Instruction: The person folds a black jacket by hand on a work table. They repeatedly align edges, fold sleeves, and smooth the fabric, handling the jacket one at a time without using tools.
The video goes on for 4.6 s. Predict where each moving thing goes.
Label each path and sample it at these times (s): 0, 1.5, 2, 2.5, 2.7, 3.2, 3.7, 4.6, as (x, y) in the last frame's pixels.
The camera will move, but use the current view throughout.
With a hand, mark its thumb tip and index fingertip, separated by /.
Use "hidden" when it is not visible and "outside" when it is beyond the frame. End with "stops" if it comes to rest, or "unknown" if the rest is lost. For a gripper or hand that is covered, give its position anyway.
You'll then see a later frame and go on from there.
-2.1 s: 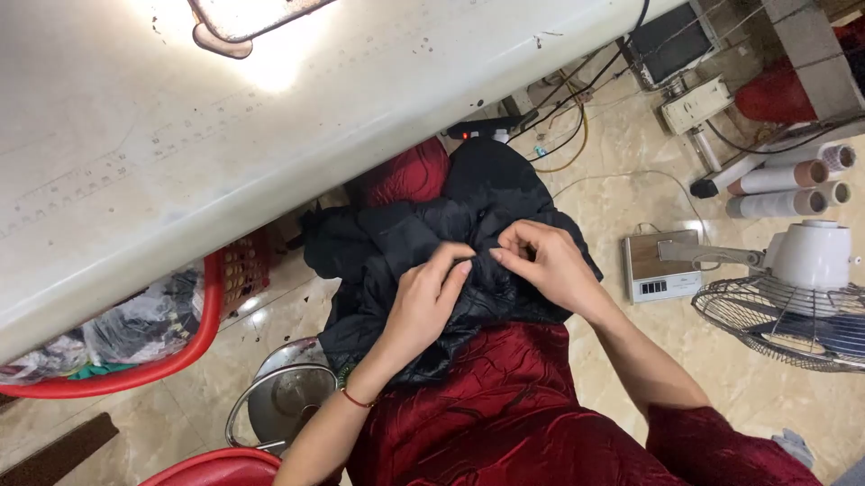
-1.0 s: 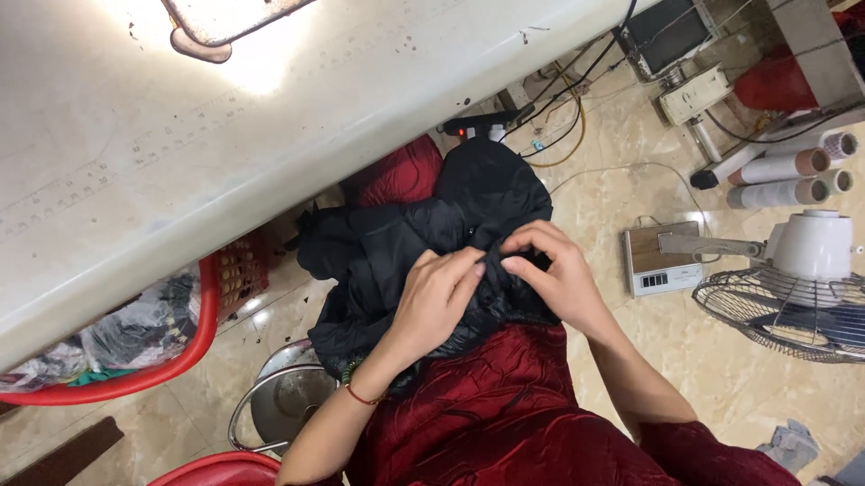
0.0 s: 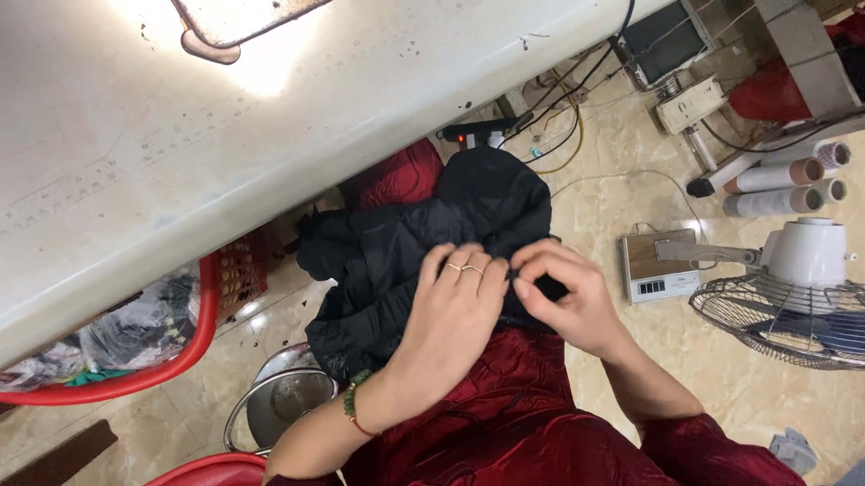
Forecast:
black jacket: (432, 257) (436, 244) (440, 243) (440, 247) (440, 247) (445, 247) (448, 247) (450, 220)
left hand: (494, 280)/(501, 266) (473, 294)/(460, 312) (473, 310)/(460, 267) (479, 294)/(459, 299) (480, 295)/(459, 316) (460, 302)/(431, 330) (352, 232)/(347, 251) (346, 237)/(367, 231)
right hand: (514, 283)/(521, 289) (499, 264)/(503, 270) (491, 292)/(500, 295) (549, 236)/(553, 253) (546, 234)/(553, 244) (566, 207)/(572, 219) (563, 227)/(559, 204) (533, 277)/(558, 194)

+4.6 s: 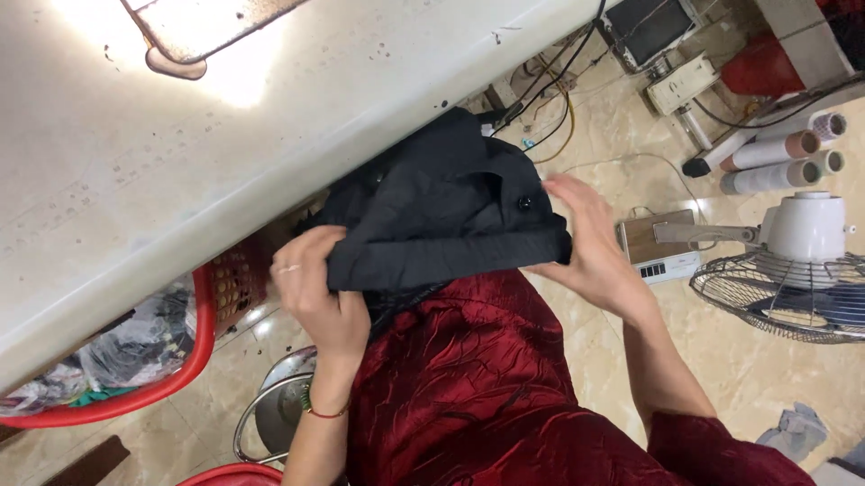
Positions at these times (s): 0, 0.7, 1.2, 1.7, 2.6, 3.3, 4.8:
black jacket: (435, 219) (484, 195) (438, 221) (490, 203) (451, 234) (419, 242) (425, 242)
left hand: (329, 243)/(349, 235) (373, 280)/(362, 273) (428, 296)/(415, 266) (445, 299)/(458, 283) (458, 264)/(447, 241) (425, 247)/(418, 234) (467, 248)/(469, 244)
right hand: (525, 270)/(544, 185) (711, 160)/(731, 101) (566, 179)/(558, 175) (694, 85)/(693, 89) (568, 227)/(568, 217) (457, 233)/(450, 234) (487, 226)/(490, 224)

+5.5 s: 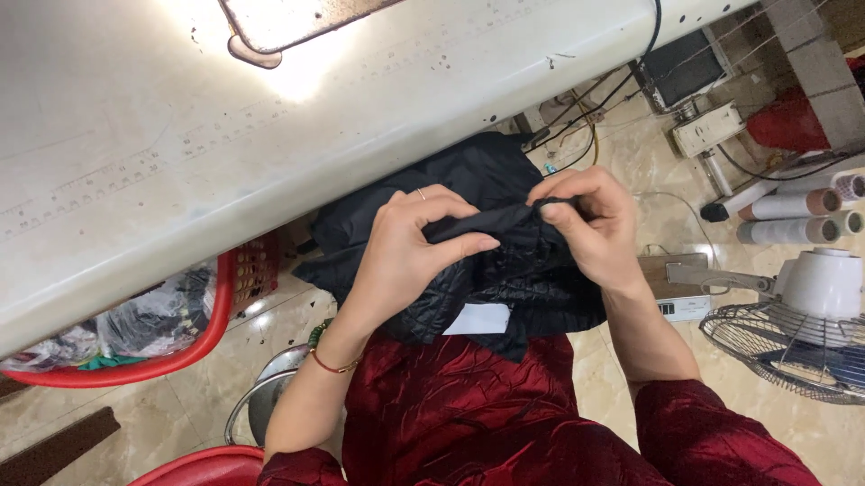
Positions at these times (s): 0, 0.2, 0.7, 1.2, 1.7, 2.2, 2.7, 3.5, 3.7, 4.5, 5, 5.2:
left hand: (497, 239)/(488, 224) (492, 227)/(487, 221) (508, 234)/(506, 222) (511, 236)/(510, 236) (498, 207)/(492, 209) (498, 204)/(491, 209) (509, 205)/(501, 207) (479, 199)/(468, 207) (482, 211)/(469, 218) (467, 279)/(454, 293) (440, 270)/(423, 289) (446, 287)/(440, 303)
right hand: (538, 205)/(548, 199) (531, 217)/(539, 212) (517, 220)/(515, 222) (513, 227)/(519, 221) (505, 206)/(521, 219) (501, 209)/(511, 220) (501, 209)/(515, 221) (561, 174)/(567, 190) (548, 170)/(553, 191) (528, 251)/(508, 256) (529, 280)/(522, 288) (502, 324)/(496, 316)

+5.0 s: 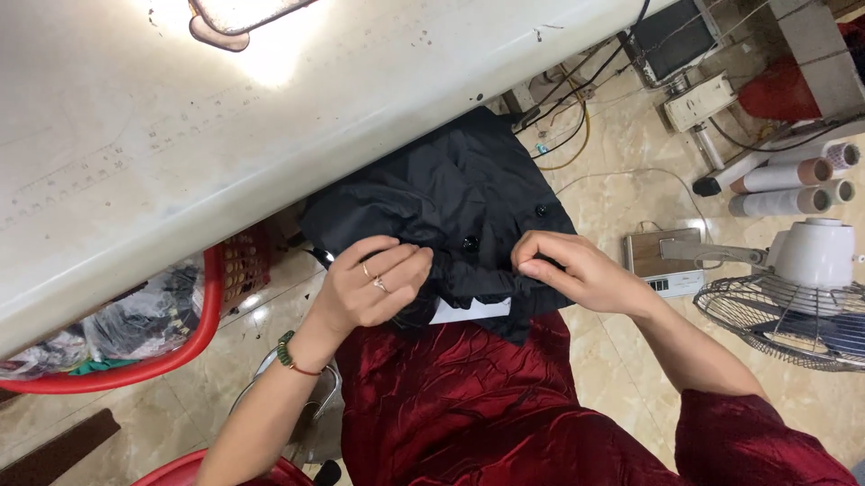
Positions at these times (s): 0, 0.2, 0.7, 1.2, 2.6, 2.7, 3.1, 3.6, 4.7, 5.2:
left hand: (429, 263)/(414, 282) (436, 281)/(431, 296) (427, 272)/(415, 282) (441, 264)/(432, 275) (470, 284)/(457, 273) (478, 283)/(463, 268) (453, 267)/(443, 264) (429, 235)/(416, 261) (432, 250)/(415, 273) (423, 251)/(417, 282)
right hand: (522, 267)/(515, 275) (496, 313)/(490, 305) (518, 283)/(523, 285) (573, 220)/(583, 233) (465, 270)/(475, 270) (470, 259)/(467, 268) (478, 254)/(484, 260) (516, 221)/(523, 220) (506, 224)/(510, 224) (565, 190)/(566, 191)

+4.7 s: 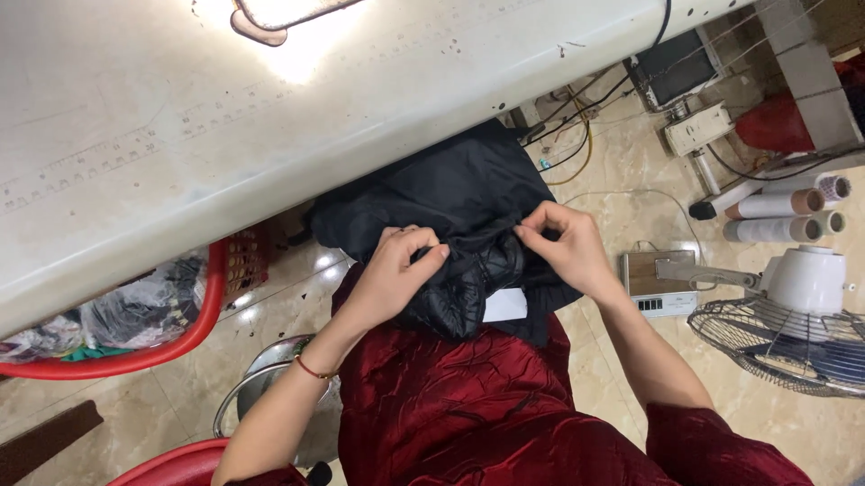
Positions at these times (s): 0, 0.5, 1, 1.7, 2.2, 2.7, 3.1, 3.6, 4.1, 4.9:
left hand: (443, 251)/(425, 272) (436, 251)/(428, 281) (454, 246)/(437, 272) (428, 253)/(433, 257) (427, 246)/(432, 257) (428, 250)/(434, 242) (429, 240)/(423, 255) (435, 239)/(428, 262) stops
right hand: (515, 231)/(519, 231) (573, 202)/(574, 203) (468, 263)/(451, 247) (454, 256)/(453, 250) (456, 251)/(451, 243) (454, 252)/(449, 243) (453, 252)/(449, 244) (456, 249)/(453, 246) stops

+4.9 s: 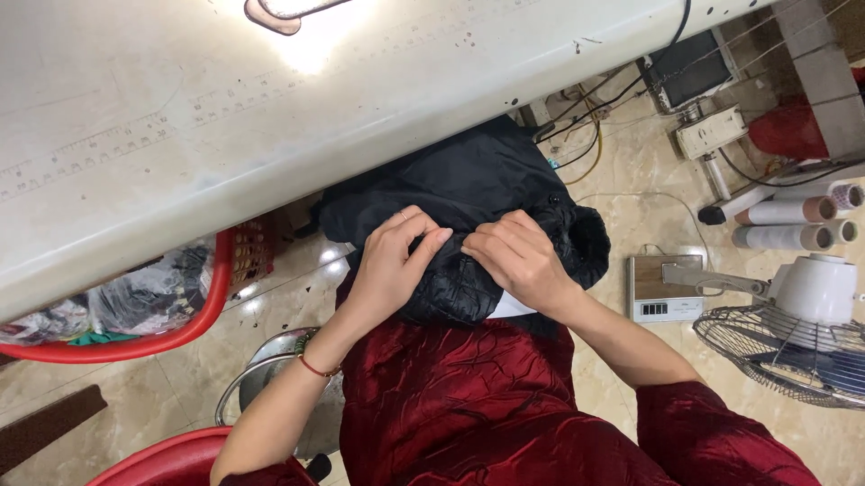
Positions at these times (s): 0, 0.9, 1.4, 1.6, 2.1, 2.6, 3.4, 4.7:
left hand: (445, 230)/(434, 258) (450, 229)/(439, 255) (456, 237)/(450, 235) (450, 239)/(453, 242) (471, 265)/(477, 260) (483, 270)/(461, 260) (475, 253)/(454, 256) (440, 233)/(429, 216)
right hand: (465, 241)/(463, 242) (464, 240)/(457, 242) (461, 245)/(463, 246) (475, 250)/(477, 216) (486, 259)/(478, 251) (483, 254)/(474, 252) (497, 234)/(518, 229) (525, 229)/(526, 227)

